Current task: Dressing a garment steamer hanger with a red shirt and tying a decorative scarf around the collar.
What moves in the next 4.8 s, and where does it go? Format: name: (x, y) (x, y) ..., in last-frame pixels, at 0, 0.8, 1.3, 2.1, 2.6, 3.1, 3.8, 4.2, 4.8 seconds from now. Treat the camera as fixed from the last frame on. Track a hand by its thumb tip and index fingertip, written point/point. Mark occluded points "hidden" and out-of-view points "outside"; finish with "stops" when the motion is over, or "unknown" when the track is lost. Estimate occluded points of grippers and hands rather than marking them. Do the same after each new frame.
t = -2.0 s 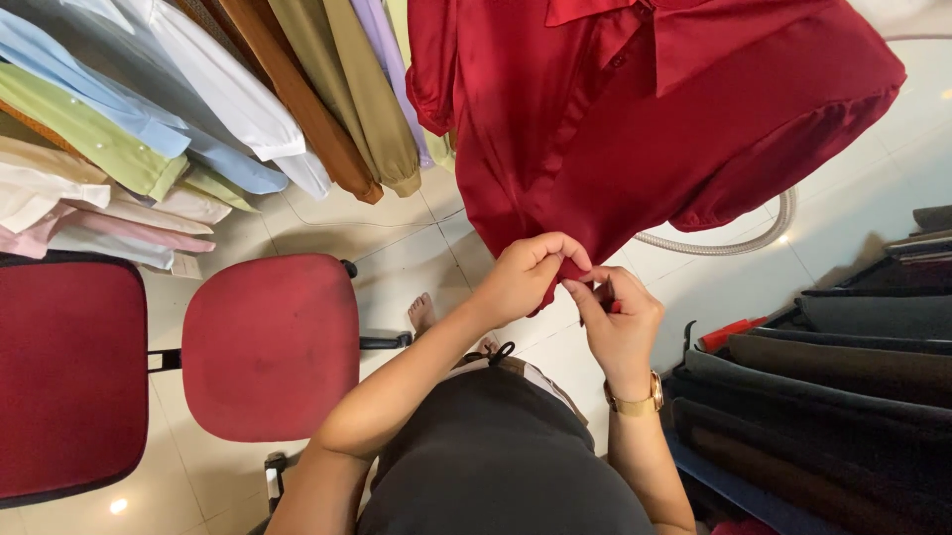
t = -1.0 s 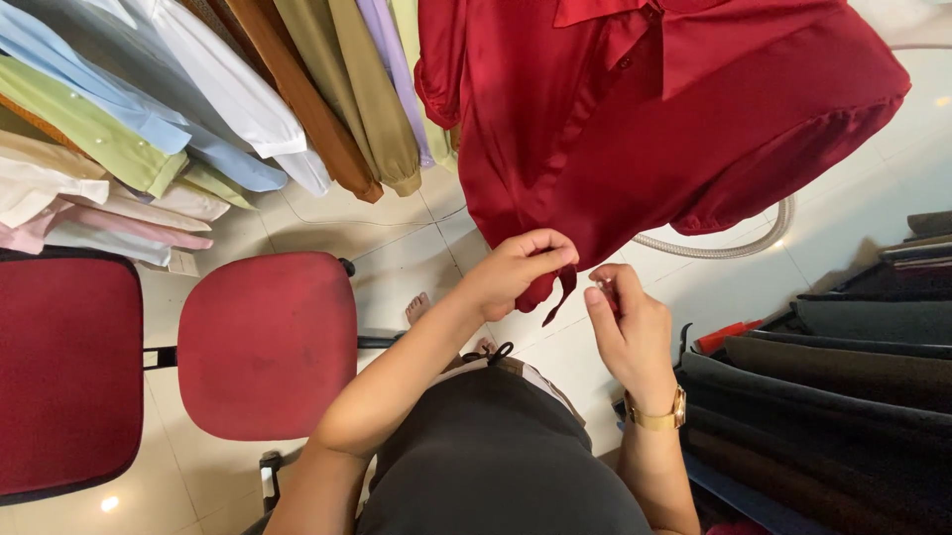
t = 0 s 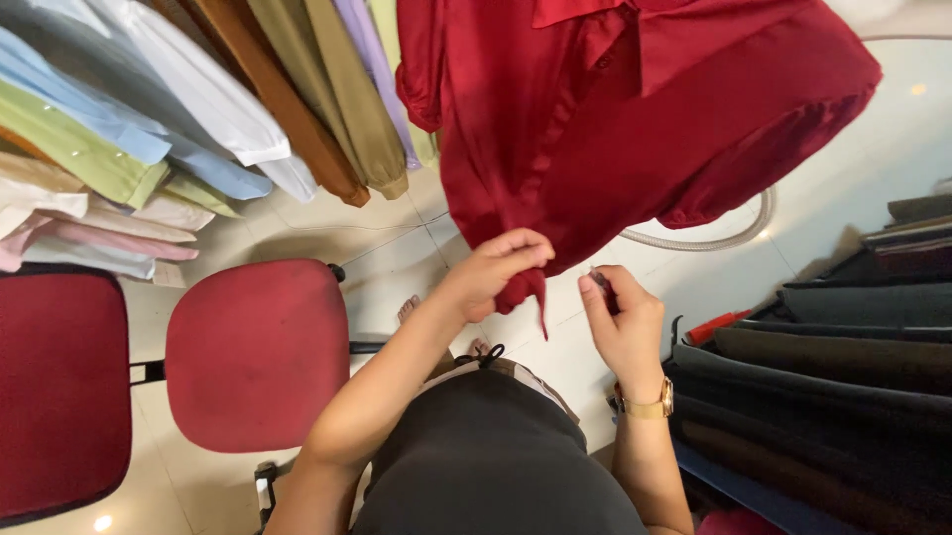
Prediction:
red satin shirt: (613, 111) (646, 88) (670, 129) (631, 123) (646, 135) (635, 125) (651, 105) (640, 94) (619, 94)
red-handled thread snips: (604, 288) (702, 300) (768, 324) (745, 293) (724, 298) (704, 296) (710, 267) (722, 253) (718, 269)
left hand: (546, 249)/(549, 247) (515, 291)/(507, 264) (653, 254)/(668, 245) (615, 200)/(621, 210) (611, 202)/(613, 218) (647, 271)/(665, 248) (576, 259)/(579, 251) (553, 282)/(554, 274) (569, 299)/(573, 292)
right hand: (586, 279)/(590, 281) (737, 273)/(716, 253) (798, 302)/(769, 248) (747, 268)/(708, 238) (715, 270)/(676, 263) (671, 279)/(662, 284) (698, 232)/(690, 236) (706, 227)/(736, 221) (685, 223)/(685, 235)

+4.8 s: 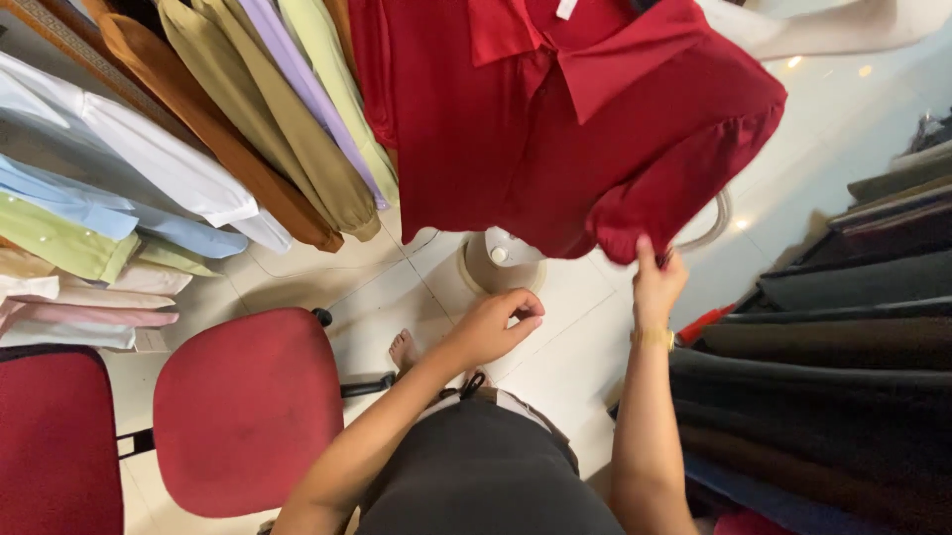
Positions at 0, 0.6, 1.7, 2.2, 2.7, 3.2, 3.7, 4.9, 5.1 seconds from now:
red satin shirt: (562, 122) (590, 151) (582, 152) (571, 145) (576, 147) stops
red-handled thread snips: (672, 278) (660, 304) (624, 287) (656, 323) (598, 302) (598, 308) (597, 309) hidden hidden
left hand: (537, 323)/(540, 316) (582, 244)/(588, 248) (583, 300)/(575, 289) (552, 278)/(543, 278) (566, 298)/(558, 306) (563, 304)/(556, 308) (565, 301)/(549, 306) (570, 309)/(554, 311) (555, 294)/(548, 297)
right hand: (643, 235)/(644, 246) (624, 289)/(619, 266) (601, 273)/(595, 272) (650, 308)/(638, 282) (600, 298)/(586, 307) (595, 301)/(583, 309) (594, 304)/(581, 312) (625, 295)/(599, 309) (644, 297)/(614, 298)

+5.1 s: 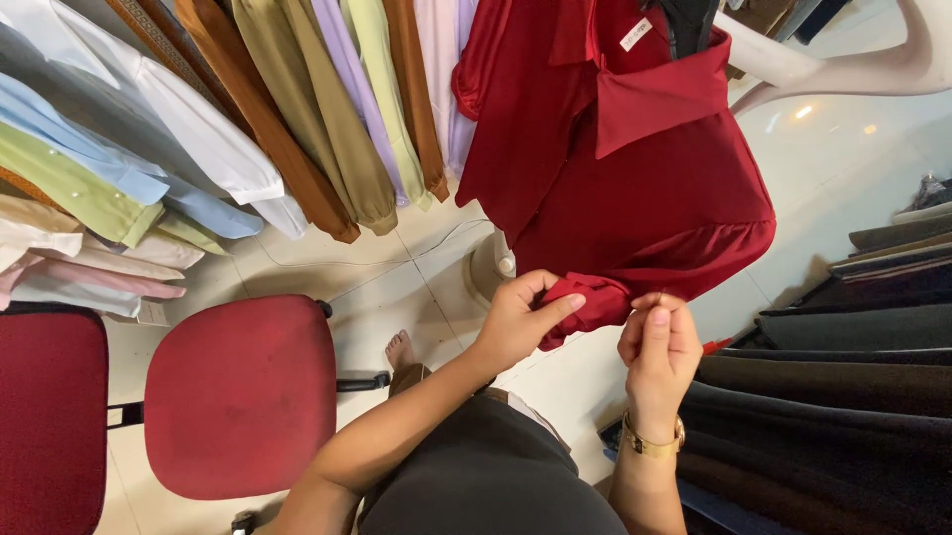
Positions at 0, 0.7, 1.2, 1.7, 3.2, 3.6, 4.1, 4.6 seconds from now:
red satin shirt: (613, 163) (609, 159) (610, 160) (610, 161) (584, 158) (566, 162) (547, 167) (567, 169)
red-handled thread snips: hidden hidden (631, 330) (622, 332) (616, 334) (568, 358) (599, 350) (626, 349)
left hand: (578, 298)/(571, 301) (581, 304)/(575, 301) (581, 309)/(571, 308) (583, 314)/(575, 313) (580, 330)/(571, 268) (489, 239)/(491, 235) (485, 188)/(487, 198) (501, 213)/(512, 221)
right hand: (666, 309)/(635, 307) (639, 315)/(619, 311) (614, 311)/(612, 297) (600, 318)/(603, 314) (582, 310)/(590, 309) (536, 337)/(531, 327) (570, 334)/(571, 318) (603, 330)/(603, 315)

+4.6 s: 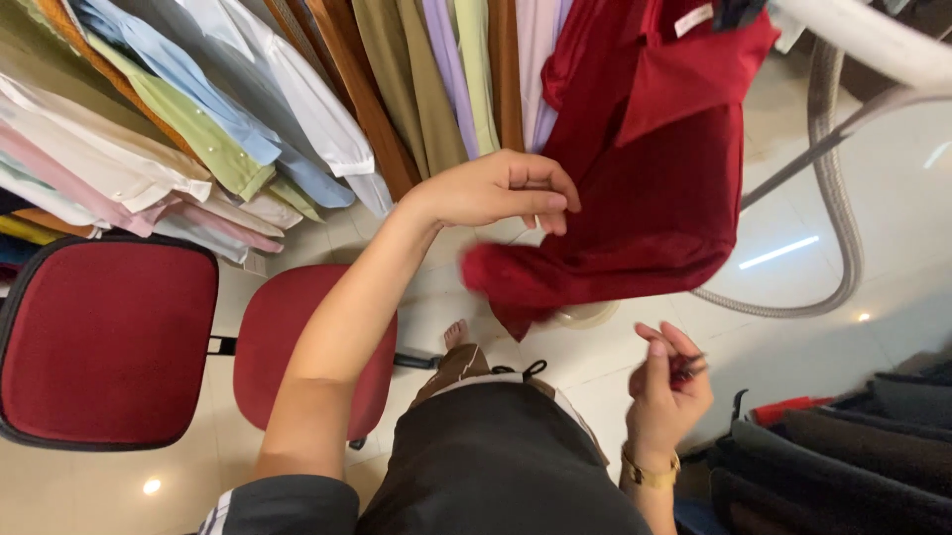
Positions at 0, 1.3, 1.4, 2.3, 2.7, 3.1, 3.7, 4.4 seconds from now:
red satin shirt: (640, 163) (698, 168) (663, 149) (642, 136) (663, 150) (667, 152) (666, 144) (665, 139)
red-handled thread snips: (683, 369) hidden hidden (617, 216) (660, 227) (676, 232) (682, 236) (669, 246)
left hand: (563, 202)/(574, 211) (466, 151)/(457, 160) (442, 139)/(434, 162) (463, 156)/(406, 92) (556, 187)/(570, 178) (554, 170)/(565, 167) (542, 219)/(547, 214) (519, 214)/(510, 247)
right hand: (660, 344)/(663, 329) (722, 334)/(728, 331) (667, 305)/(673, 296) (584, 204)/(583, 222) (637, 217)/(624, 234) (651, 221)/(639, 205) (647, 228)/(648, 207) (625, 242)/(632, 220)

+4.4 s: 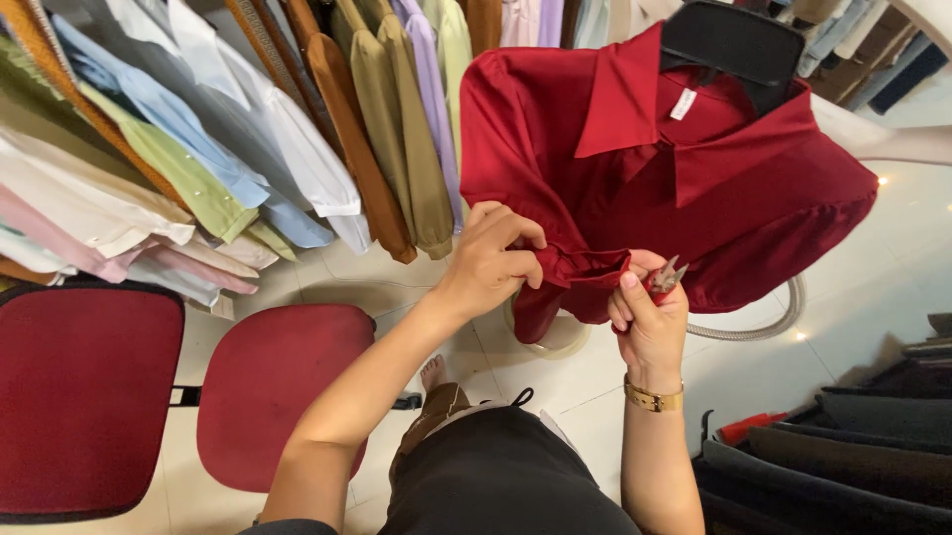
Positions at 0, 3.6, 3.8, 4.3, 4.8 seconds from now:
red satin shirt: (662, 186) (627, 143) stops
orange patterned scarf: hidden outside (241, 59) (485, 281) (730, 221)
left hand: (537, 252)/(532, 283) outside/(124, 5) (360, 190)/(353, 201) (472, 241)/(464, 242) outside
right hand: (625, 275)/(629, 255) (544, 308)/(548, 305) (491, 258)/(496, 244) (527, 291)/(516, 303) (860, 98)/(845, 96)

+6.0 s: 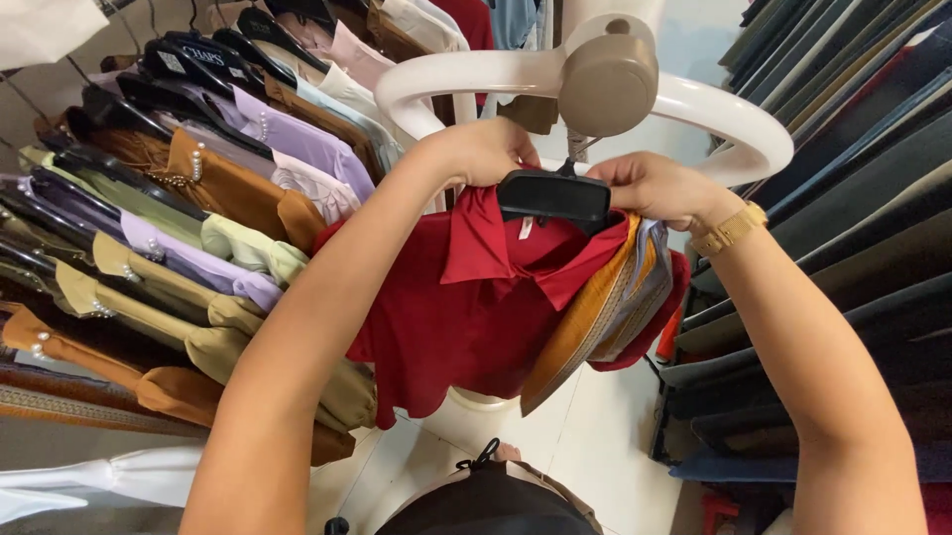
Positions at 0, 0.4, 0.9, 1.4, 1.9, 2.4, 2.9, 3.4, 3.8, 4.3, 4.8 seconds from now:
red satin shirt: (483, 305) (494, 286) (545, 273) (517, 280) (517, 280) (517, 280) (517, 280) (517, 280) (517, 280) (534, 281) (551, 273)
orange patterned scarf: (610, 305) (613, 297) (569, 344) (577, 359) (592, 363) (626, 367) (626, 362) (580, 385) (593, 399) (806, 347) (817, 271)
left hand: (536, 192)/(537, 179) (476, 162)/(505, 149) (517, 188)/(518, 139) (488, 215)/(486, 150) (508, 241)/(517, 244) (609, 338)/(621, 336) (603, 345)/(608, 351) (627, 372)/(622, 370) (601, 381)/(599, 364) (512, 177)/(518, 168) (527, 166)/(496, 213)
right hand: (576, 199)/(578, 203) (642, 182)/(646, 171) (642, 220)/(663, 200) (628, 261)/(648, 231) (604, 296)/(601, 261) (673, 300)/(666, 258) (691, 319)/(697, 266) (631, 396)/(608, 371) (660, 386)/(671, 398) (846, 320)/(834, 317) (825, 238)/(828, 253)

